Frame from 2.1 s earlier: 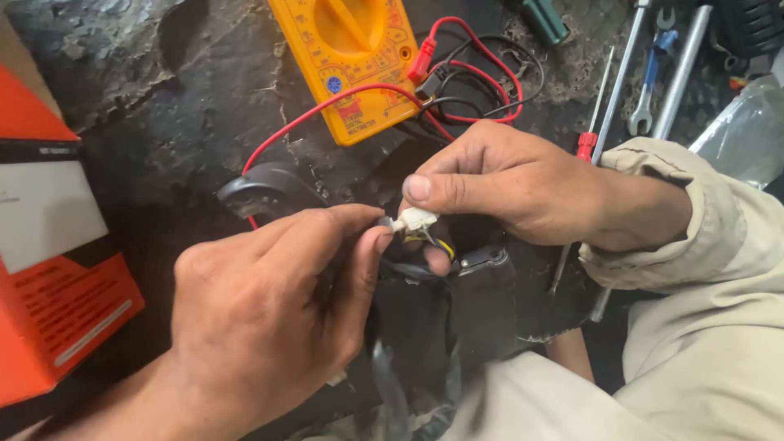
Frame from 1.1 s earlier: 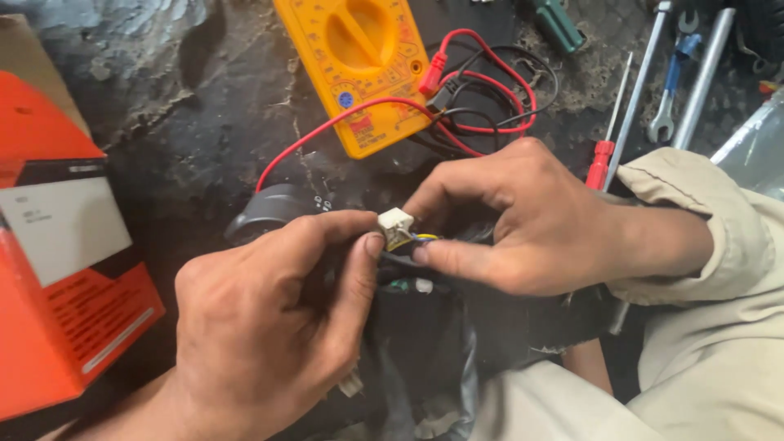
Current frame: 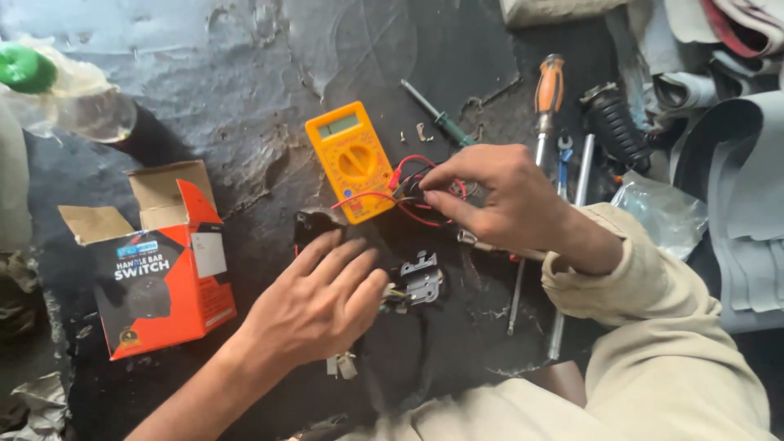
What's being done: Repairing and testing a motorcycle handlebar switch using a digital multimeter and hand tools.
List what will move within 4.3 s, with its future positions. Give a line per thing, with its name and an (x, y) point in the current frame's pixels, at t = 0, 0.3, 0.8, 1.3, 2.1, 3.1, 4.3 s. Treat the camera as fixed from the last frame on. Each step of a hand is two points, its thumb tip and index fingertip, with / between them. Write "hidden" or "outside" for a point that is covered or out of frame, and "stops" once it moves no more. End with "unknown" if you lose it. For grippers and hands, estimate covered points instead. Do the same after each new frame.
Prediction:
handlebar switch assembly with wiring harness: (416, 288) (416, 288) (397, 259) (390, 258) (374, 265) stops
black switch housing cover: (316, 229) (314, 206) (319, 168) stops
red multimeter test lead: (365, 196) (377, 187) (360, 197) (363, 186) hidden (407, 189) (403, 185)
left hand: (374, 296)/(372, 273) (376, 283)/(367, 266) (373, 275)/(355, 272) (370, 265)/(378, 252) (356, 267)/(361, 250) (352, 270)/(365, 243) (354, 260)/(355, 238)
right hand: (432, 204)/(428, 186) (411, 195)/(404, 175) (410, 202)/(390, 183) (438, 193)/(422, 179) unknown

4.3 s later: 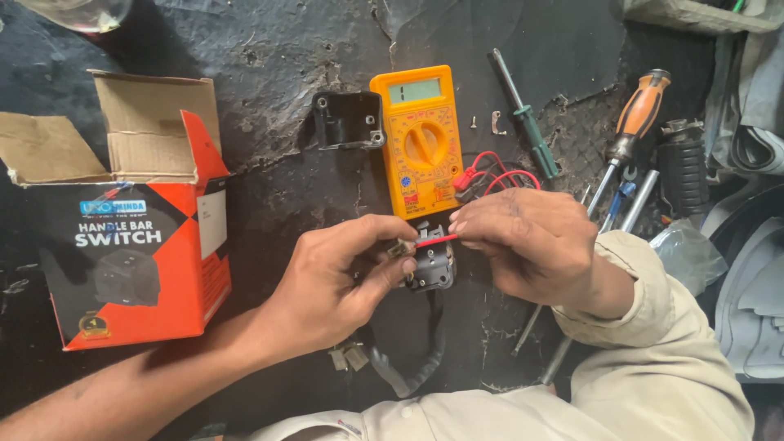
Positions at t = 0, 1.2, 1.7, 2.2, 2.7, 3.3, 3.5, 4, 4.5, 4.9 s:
handlebar switch assembly with wiring harness: (425, 263) (417, 286) (430, 289) (426, 294) (427, 294) (432, 298) (429, 287) (425, 282) (432, 274) (432, 277)
red multimeter test lead: (492, 186) (507, 180) (500, 158) (502, 156) (499, 154) (415, 260) (439, 156) (447, 149) (419, 146) (422, 147)
black multimeter test lead: (499, 180) (499, 180) (499, 180) (499, 180) (499, 180) (499, 180) (499, 180) (499, 180) (518, 185) (465, 193)
left hand: (407, 263)/(411, 235) (392, 282)/(408, 274) (411, 285)/(422, 276) (399, 287)/(415, 281) (406, 278)/(412, 280) (407, 272)/(410, 282) (401, 267)/(407, 276) (397, 265)/(417, 258) (400, 257)/(421, 257) (405, 262)/(423, 262)
right hand: (465, 226)/(467, 222) (487, 233)/(505, 222) (446, 271)/(440, 254) (428, 267)/(425, 255) (429, 269)/(419, 260) (439, 267)/(433, 246) (613, 208)/(647, 168) (618, 192)/(619, 178) (578, 210)/(592, 202) (456, 279)/(447, 265)

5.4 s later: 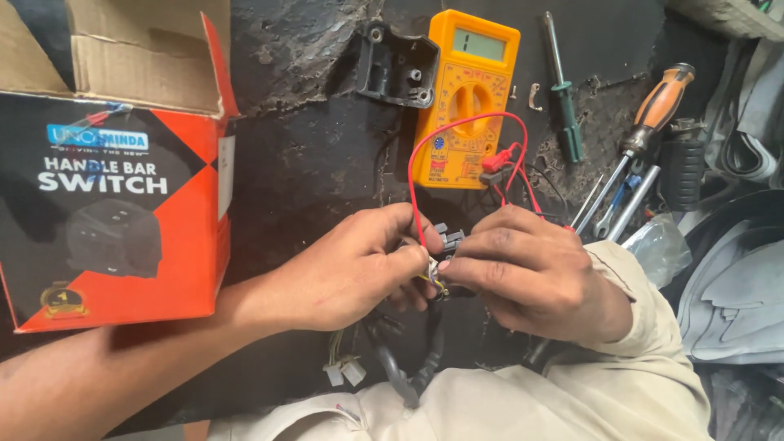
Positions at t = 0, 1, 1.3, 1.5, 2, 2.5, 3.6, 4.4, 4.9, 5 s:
handlebar switch assembly with wiring harness: (439, 261) (434, 272) (436, 283) hidden hidden hidden hidden hidden hidden hidden
red multimeter test lead: (450, 125) (445, 136) (448, 142) (459, 136) (466, 132) (470, 137) (464, 134) (459, 135) stops
black multimeter test lead: (533, 187) (517, 196) (510, 197) (520, 194) (542, 188) (543, 194) (544, 195) (549, 201) stops
left hand: (424, 252)/(436, 255) (420, 256)/(435, 252) (425, 265)/(431, 252) (429, 264)/(439, 255) (429, 278)/(435, 281) (427, 282)/(449, 280) (424, 280)/(444, 277) (418, 272)/(438, 270) (411, 274)/(429, 272) (411, 277)/(430, 274)
right hand: (480, 284)/(448, 261) (472, 303)/(434, 272) (472, 314)/(434, 282) (458, 307)/(436, 281) (465, 321)/(446, 297) (462, 320)/(448, 298) (468, 323)/(452, 300) (470, 317)/(457, 297) (470, 316)/(459, 300) (475, 324)/(461, 302)

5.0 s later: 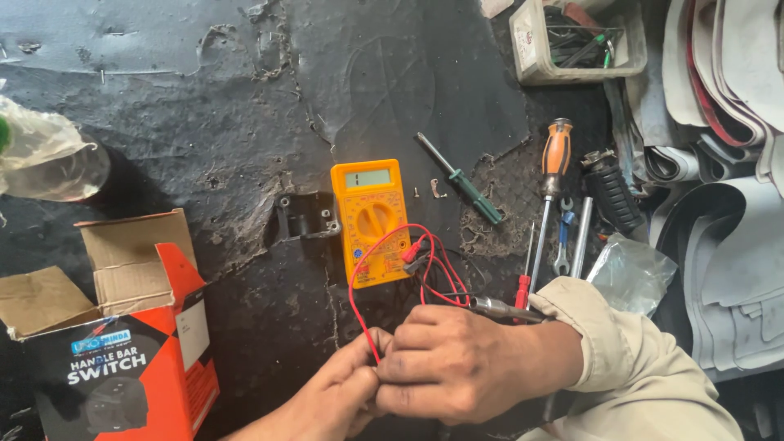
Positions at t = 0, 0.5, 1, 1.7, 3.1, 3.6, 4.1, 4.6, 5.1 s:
handlebar switch assembly with wiring harness: hidden hidden (383, 334) (375, 343) (369, 346) (369, 350) (374, 345) (380, 338) (376, 338)
red multimeter test lead: (379, 241) (380, 246) (363, 228) (352, 239) (358, 233) (367, 230) (375, 224) (370, 226) (355, 234)
black multimeter test lead: (443, 277) (456, 271) (441, 269) (419, 265) (426, 262) (437, 258) (447, 254) (437, 254) (422, 258)
left hand: (377, 373)/(393, 365) (374, 379)/(397, 367) (360, 337)/(377, 338) (356, 344)/(373, 333) (355, 345)/(364, 343) (359, 347)/(368, 345) (364, 343)/(377, 337) (363, 341)/(371, 341) (359, 337)/(371, 337)
right hand: (408, 407)/(386, 391) (418, 401)/(397, 382) (415, 362)/(390, 352) (383, 355)/(375, 346) (374, 357)/(366, 350) (379, 356)/(372, 354) (388, 356)/(384, 353) (390, 356)/(389, 348) (382, 348)/(377, 339)

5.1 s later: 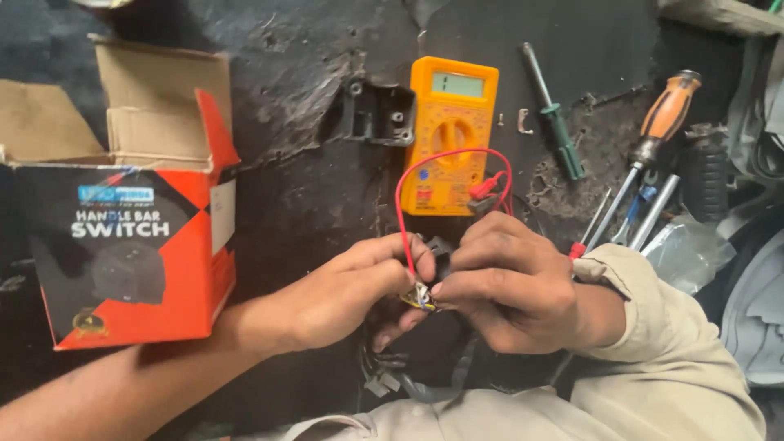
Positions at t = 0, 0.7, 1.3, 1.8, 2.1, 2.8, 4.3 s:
handlebar switch assembly with wiring harness: (429, 282) (422, 274) (434, 266) (436, 264) (436, 263) (434, 280) (427, 275)
red multimeter test lead: (431, 158) (431, 149) (445, 149) (445, 150) (446, 148) (427, 154) (417, 153)
black multimeter test lead: (517, 207) (490, 207) (516, 209) (520, 213) (520, 212) (491, 223) (480, 212)
right hand: (438, 296)/(442, 287) (442, 299)/(420, 287) (447, 333)/(426, 298) (451, 339)/(427, 301) (449, 336)/(426, 299) (483, 315)/(452, 289) (462, 291)/(430, 285)

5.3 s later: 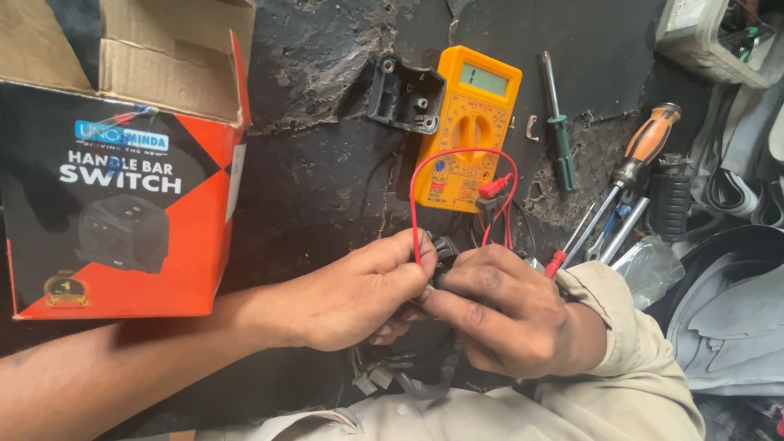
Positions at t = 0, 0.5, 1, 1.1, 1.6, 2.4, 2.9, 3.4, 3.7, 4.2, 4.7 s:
handlebar switch assembly with wiring harness: (439, 267) (445, 260) (446, 259) (442, 263) (440, 266) (449, 264) hidden hidden hidden (433, 289) (436, 286)
red multimeter test lead: (446, 152) (461, 148) (457, 147) (454, 148) (447, 147) (465, 153) (464, 151) (464, 150) (461, 151) (445, 149) (449, 152)
black multimeter test lead: (508, 223) (527, 220) (518, 219) (517, 219) (512, 216) (527, 219) (523, 217) (527, 219) (533, 215) (515, 209) (518, 210)
left hand: (429, 274)/(428, 282) (428, 276)/(428, 282) (427, 273)/(431, 272) (428, 272)/(432, 271) (423, 277)/(431, 270) (426, 284)/(433, 287) (419, 293)/(422, 294) (424, 292)/(431, 289) (420, 296)/(425, 291) (425, 282)/(428, 273) (428, 282)/(432, 272)
right hand: (459, 309)/(432, 287) (469, 333)/(442, 292) (470, 324)/(441, 294) (472, 317)/(440, 294) (471, 316)/(435, 288) (469, 345)/(441, 309) (462, 348)/(438, 317) (465, 340)/(440, 309) (466, 339)/(443, 314) (449, 308)/(446, 291) (447, 303)/(443, 292)

